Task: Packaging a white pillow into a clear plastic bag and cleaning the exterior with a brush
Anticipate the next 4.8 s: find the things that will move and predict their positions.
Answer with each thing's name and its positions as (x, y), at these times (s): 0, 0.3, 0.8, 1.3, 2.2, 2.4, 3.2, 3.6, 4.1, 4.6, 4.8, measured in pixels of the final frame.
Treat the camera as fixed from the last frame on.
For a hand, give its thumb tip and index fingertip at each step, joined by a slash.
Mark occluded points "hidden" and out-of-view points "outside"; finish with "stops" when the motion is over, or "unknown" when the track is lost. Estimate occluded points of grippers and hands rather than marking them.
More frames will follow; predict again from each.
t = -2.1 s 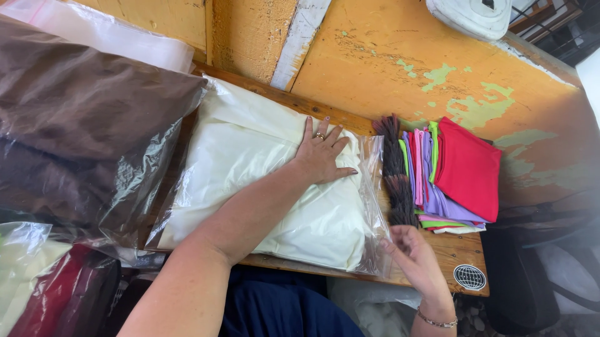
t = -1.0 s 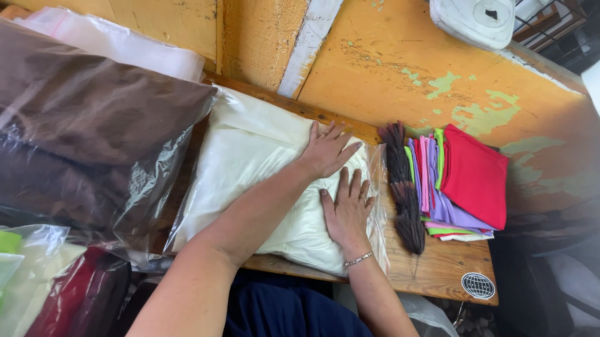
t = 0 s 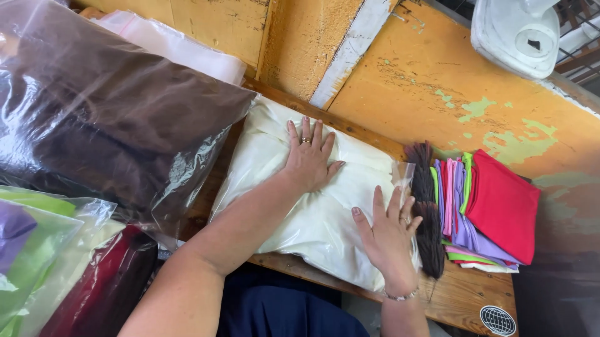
left hand: (343, 162)/(332, 134) (343, 163)/(333, 135) (335, 153)/(333, 133) (333, 158)/(331, 136) (333, 158)/(331, 135) (333, 158)/(331, 135) (332, 158)/(330, 136) (333, 158)/(330, 135) (331, 157)/(328, 137) (339, 164)/(342, 136) (370, 170)/(367, 144)
right hand: (357, 208)/(379, 187) (338, 172)/(358, 149) (338, 162)/(356, 147) (336, 166)/(354, 149) (338, 165)/(354, 149) (349, 162)/(360, 150) (382, 160)/(383, 157) (388, 177)/(400, 170) (298, 227)/(324, 188) (284, 247)/(324, 185) (282, 242)/(322, 180)

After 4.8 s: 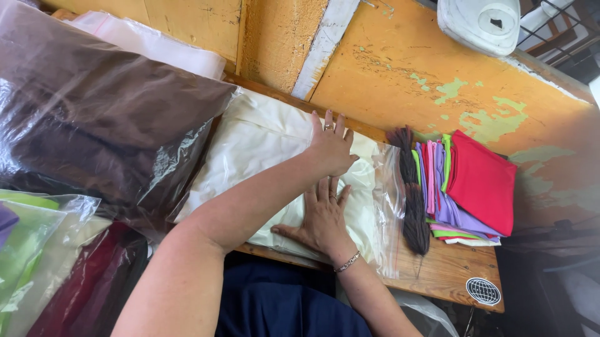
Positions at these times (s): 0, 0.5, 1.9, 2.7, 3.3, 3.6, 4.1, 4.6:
white pillow in clear plastic bag: (291, 183) (286, 182) (299, 175) (306, 170) stops
dark feather brush: (412, 189) (412, 189) (424, 156) (286, 148) (299, 153) (339, 158) (287, 167) (314, 167)
left hand: (353, 156)/(348, 132) (344, 162)/(340, 139) (339, 187)/(345, 151) (323, 163)/(319, 125) (326, 162)/(314, 124) (326, 161)/(318, 134) (313, 168)/(312, 127) (313, 165)/(307, 126)
right hand: (270, 231)/(306, 169) (356, 178)/(367, 163) (419, 190)/(431, 178) (319, 197)/(313, 177) (321, 198)/(322, 178) (334, 213)/(366, 184) (320, 233)/(324, 210) (332, 240)/(339, 212)

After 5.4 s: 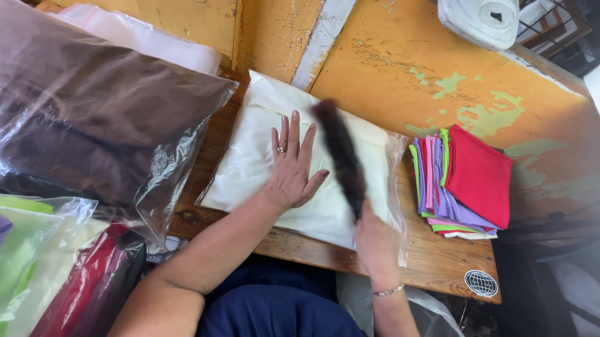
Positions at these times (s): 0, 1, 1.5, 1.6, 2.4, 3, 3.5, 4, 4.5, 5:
white pillow in clear plastic bag: (304, 167) (305, 165) (302, 168) (303, 169) (290, 171) (290, 169) (294, 169) (293, 173) (294, 174) (305, 184)
dark feather brush: (342, 157) (343, 161) (392, 174) (415, 181) (429, 171) stops
left hand: (331, 173)/(314, 126) (333, 177)/(321, 130) (343, 199)/(330, 157) (340, 200)/(327, 159) (382, 188)/(380, 159) (374, 182)/(373, 160) (382, 177)/(379, 153) (389, 158)/(386, 132) (376, 212)/(368, 178) (334, 174)/(319, 147)
right hand: (361, 221)/(365, 201) (361, 231)/(364, 207) (387, 225)/(394, 210) (405, 219)/(412, 214) (384, 191)/(392, 190) (383, 191)/(392, 191) (391, 184)/(390, 184) (398, 182)/(395, 184) (398, 183)/(393, 183) (399, 192)/(403, 185)

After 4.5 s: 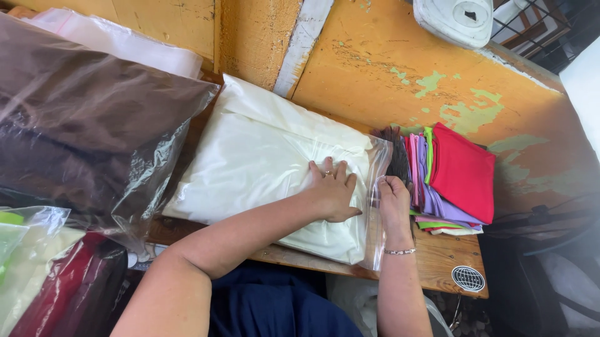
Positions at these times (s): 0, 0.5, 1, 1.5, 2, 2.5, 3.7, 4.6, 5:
white pillow in clear plastic bag: (279, 174) (291, 185) (283, 189) (284, 190) (283, 188) (284, 186) (288, 177) stops
left hand: (361, 210)/(352, 177) (317, 174)/(302, 146) (330, 162)/(320, 136) (325, 154)/(323, 134) (323, 154)/(321, 135) (324, 154)/(320, 137) (343, 143)/(332, 123) (332, 124)/(329, 123) (334, 133)/(329, 125)
right hand: (383, 180)/(378, 181) (385, 189)/(388, 183) (377, 146)/(378, 140) (321, 177)/(342, 160) (315, 176)/(338, 159) (314, 176)/(337, 159) (331, 196)/(360, 184) (329, 144)/(342, 135) (326, 146)/(340, 133)

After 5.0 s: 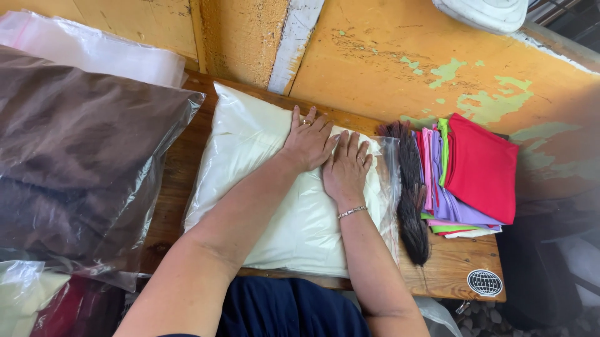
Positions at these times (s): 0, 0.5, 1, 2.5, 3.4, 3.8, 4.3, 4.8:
white pillow in clear plastic bag: (289, 187) (289, 186) (288, 188) (290, 188) (289, 187) (283, 186) (280, 186) (267, 190)
left hand: (337, 136)/(331, 124) (340, 134)/(331, 121) (342, 140)/(332, 121) (371, 185)/(369, 153) unknown
right hand: (329, 151)/(344, 134) (329, 149)/(345, 130) (357, 163)/(377, 151) (382, 186)/(383, 176) (384, 155)/(393, 153) (391, 153)/(391, 153) (393, 151)/(393, 152) (384, 147)/(384, 148)

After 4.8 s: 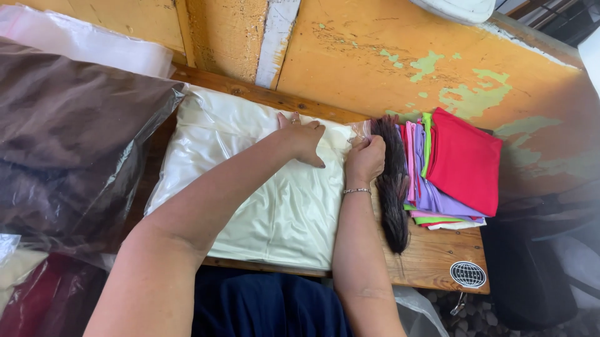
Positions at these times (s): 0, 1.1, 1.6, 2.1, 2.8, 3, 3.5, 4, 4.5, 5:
left hand: (323, 167)/(323, 129) (352, 124)/(354, 104) (350, 124)/(350, 123) (350, 126)/(352, 124) (352, 130)/(352, 128) (352, 130)/(352, 129) (355, 134)/(354, 133) (352, 141)/(355, 130) (354, 136)/(354, 132) (355, 137)/(355, 133)
right hand: (367, 141)/(367, 142) (359, 133)/(358, 134) (358, 137)/(355, 137) (357, 135)/(355, 137) (355, 135)/(356, 136) (355, 134)/(355, 136) (356, 135)/(357, 133) (359, 133)/(361, 131) (358, 140)/(359, 139) (359, 140)/(358, 139)

